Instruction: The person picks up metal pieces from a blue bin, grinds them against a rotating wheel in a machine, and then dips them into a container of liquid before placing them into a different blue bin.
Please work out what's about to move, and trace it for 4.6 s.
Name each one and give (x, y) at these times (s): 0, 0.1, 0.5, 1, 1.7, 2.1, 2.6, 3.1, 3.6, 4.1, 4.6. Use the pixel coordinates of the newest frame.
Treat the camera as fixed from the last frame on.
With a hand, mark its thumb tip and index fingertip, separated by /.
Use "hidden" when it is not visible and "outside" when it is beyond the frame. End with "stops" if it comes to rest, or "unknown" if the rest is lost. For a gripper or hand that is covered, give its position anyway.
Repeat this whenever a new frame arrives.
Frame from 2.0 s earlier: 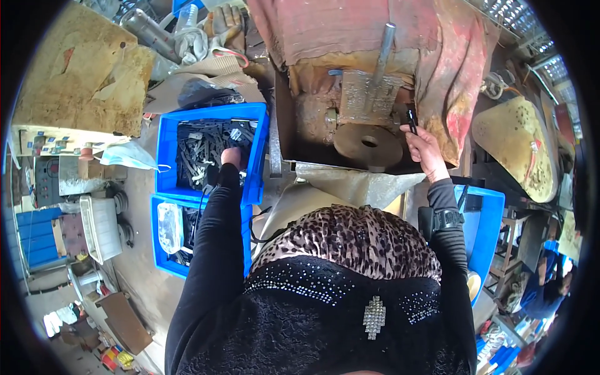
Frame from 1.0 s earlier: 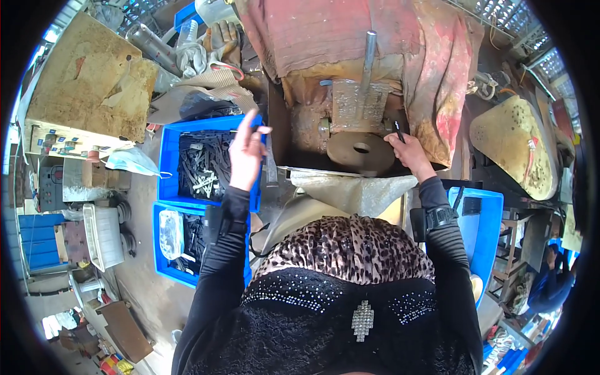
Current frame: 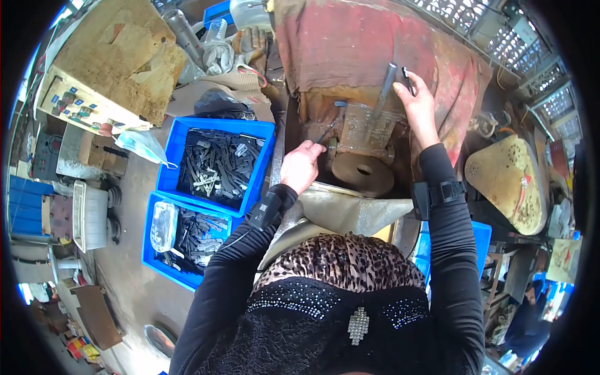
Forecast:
hinged metal fixture with lever handle: (372, 123) (372, 123) (374, 122) (373, 123) (373, 123) (371, 124) (371, 124) (370, 123) (371, 126) (373, 161) (372, 176)
small bunch of dark metal strips: (409, 81) (409, 73) (401, 63) (397, 65) (398, 63) (397, 61) (393, 58) (394, 58) (396, 59) (387, 210) (378, 234)
dark flat metal strip: (325, 135) (324, 137) hidden hidden hidden hidden hidden hidden (324, 138) (338, 119) (350, 144)
right hand: (394, 84)/(404, 73) (394, 77)/(403, 66) (389, 65)/(395, 57) (388, 66)/(392, 61) (389, 66)/(392, 62) (389, 64)/(392, 61) (388, 61)/(392, 63) (388, 61)/(393, 63) (390, 64)/(394, 65) (382, 212)/(383, 202) (367, 237)/(368, 226)

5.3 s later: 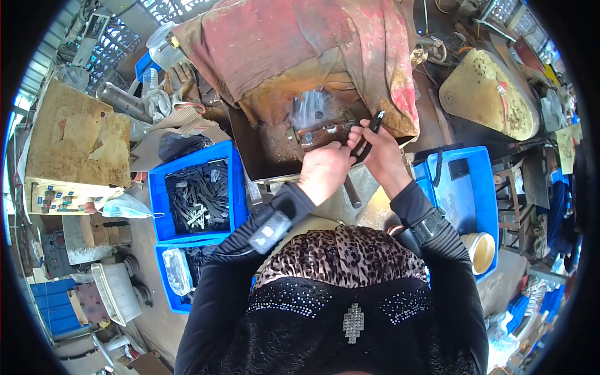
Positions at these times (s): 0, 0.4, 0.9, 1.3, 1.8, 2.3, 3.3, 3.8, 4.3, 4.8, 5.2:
hinged metal fixture with lever handle: (330, 139) (333, 147) (333, 149) (334, 139) (316, 104) (315, 101) stops
small bunch of dark metal strips: (369, 135) (366, 185) (361, 205) (357, 180) (318, 45) (312, 29) (449, 158) (440, 169) (434, 169) (428, 169) (435, 160)
dark flat metal strip: (306, 120) (304, 116) (322, 128) hidden hidden hidden hidden hidden hidden hidden hidden
left hand: (346, 155)/(349, 147) (292, 128)/(299, 115) (294, 139)/(313, 128) (275, 142)/(279, 126) (282, 153)/(284, 142) (289, 153)/(290, 145) (279, 151)/(280, 144) (311, 141)/(317, 131) (417, 174)/(423, 162) (427, 173)/(426, 159) (443, 158)/(439, 162)
right hand: (368, 126)/(364, 120) (356, 199)/(351, 180) (351, 216)/(347, 200) (342, 187)/(344, 173) (305, 58)/(307, 59) (300, 42)/(301, 41) (450, 150)/(448, 142) (443, 167)/(445, 166) (434, 166)/(436, 165) (425, 168)/(427, 164) (432, 171)/(435, 166)

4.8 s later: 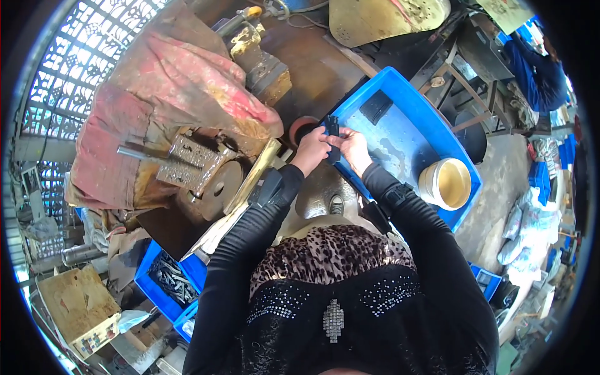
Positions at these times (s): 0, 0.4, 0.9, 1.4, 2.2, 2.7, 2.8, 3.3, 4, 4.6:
small bunch of dark metal strips: (333, 137) (325, 132) (322, 137) (398, 182) (453, 176) (464, 185) (457, 174) (390, 119) (388, 114) (383, 121)
left hand: (330, 145)/(325, 128) (327, 126)/(329, 131) (329, 136)/(329, 133) (278, 144)/(277, 129) (272, 139)/(265, 125) (272, 143)/(264, 128) (272, 144)/(265, 128) (274, 149)/(266, 132) stops
right hand: (328, 138)/(330, 133) (329, 144)/(331, 134) (333, 159)/(336, 138) (400, 187)/(400, 184) (452, 182)/(457, 184) (463, 185)/(458, 190) (456, 173)/(452, 178) (387, 118)/(389, 127) (384, 112)/(396, 119) (385, 110)/(393, 119)

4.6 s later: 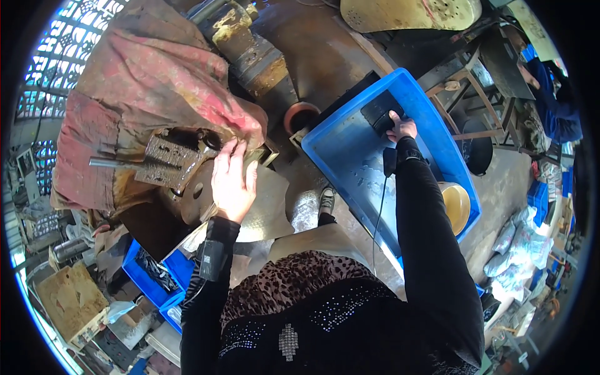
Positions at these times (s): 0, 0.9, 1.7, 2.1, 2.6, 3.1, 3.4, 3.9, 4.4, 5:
hinged metal fixture with lever handle: (160, 164) (160, 164) (160, 164) (160, 164) (160, 164) (162, 160) (170, 150) (176, 147) (164, 162) (162, 164)
dark flat metal strip: hidden hidden hidden hidden hidden hidden hidden hidden (167, 272) (139, 261)
left hand: (253, 164)/(243, 143) (164, 240)/(152, 233) (166, 237)/(159, 228) (169, 236)/(161, 227) (163, 228)/(155, 219) (169, 230)/(162, 219) (154, 258)/(149, 253) (174, 260)/(175, 264) (166, 270)/(166, 271) (150, 270)/(150, 265)
right hand: (390, 112)/(398, 122) (401, 79)/(398, 92) (391, 127)/(394, 129) (396, 120)/(396, 121) (133, 87)/(142, 67) (104, 134)/(115, 109) (111, 115)/(123, 94) (115, 108)/(127, 86) (107, 130)/(118, 110) (104, 139)/(112, 121)

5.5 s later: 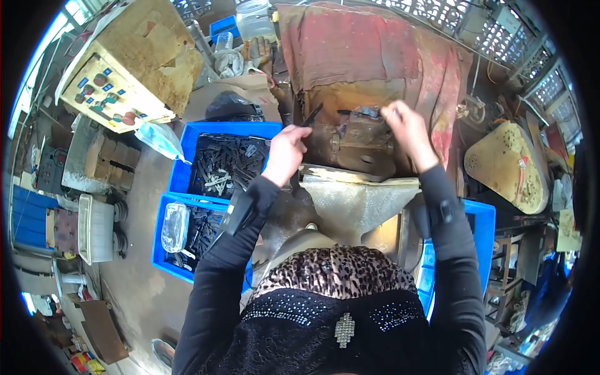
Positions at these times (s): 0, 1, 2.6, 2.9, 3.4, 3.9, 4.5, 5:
hinged metal fixture with lever handle: (367, 131) (375, 161) (373, 160) (368, 128) (366, 121) stops
dark flat metal strip: hidden (379, 144) (376, 214) (389, 146) (395, 57) (409, 87) (413, 150) (414, 148)
dark flat metal strip: (311, 117) (350, 132) (361, 143) hidden hidden hidden hidden hidden
left hand: (297, 141)/(309, 130) (337, 143)/(331, 146) (334, 142)/(351, 137) (292, 131)/(297, 118) (219, 173)/(220, 169) (220, 169)/(220, 167) (217, 171)/(217, 171) (226, 155)/(226, 153)
right hand: (384, 113)/(390, 114) (388, 190)/(390, 181) (374, 216)/(376, 203) (389, 140)/(393, 131) (385, 60)/(389, 61) (403, 93)/(407, 90) (409, 153)/(409, 154) (410, 152)/(410, 154)

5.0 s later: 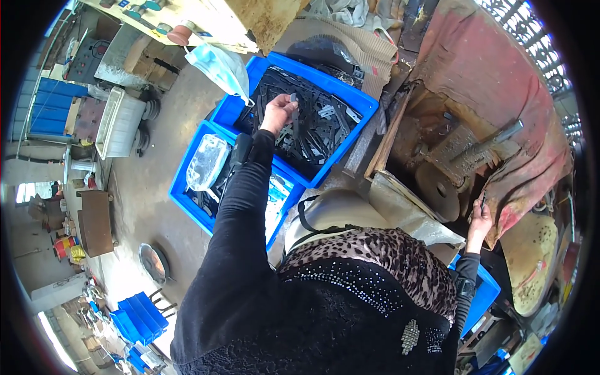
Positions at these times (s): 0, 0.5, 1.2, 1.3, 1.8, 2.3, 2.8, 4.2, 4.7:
dark flat metal strip: (482, 202) (483, 205) hidden hidden hidden hidden hidden (518, 111) (512, 107)
dark flat metal strip: (293, 103) hidden hidden hidden (439, 147) (439, 153) (430, 148) (439, 157) (440, 162)
left hand: (296, 104)/(296, 100) (333, 116)/(341, 111) (309, 110)/(312, 95) (319, 104)/(324, 85) (414, 149)/(430, 154) (418, 162)/(428, 163) (409, 155)/(418, 156) (418, 169)/(424, 167) (420, 173)/(422, 169)
right hand: (476, 202)/(474, 202) (477, 202)/(474, 205) (465, 206)/(464, 201) (456, 203)/(458, 201) (452, 189)/(448, 189) (449, 190)/(446, 188) (458, 190)/(456, 193) (511, 110)/(520, 110) (509, 109)/(510, 112)

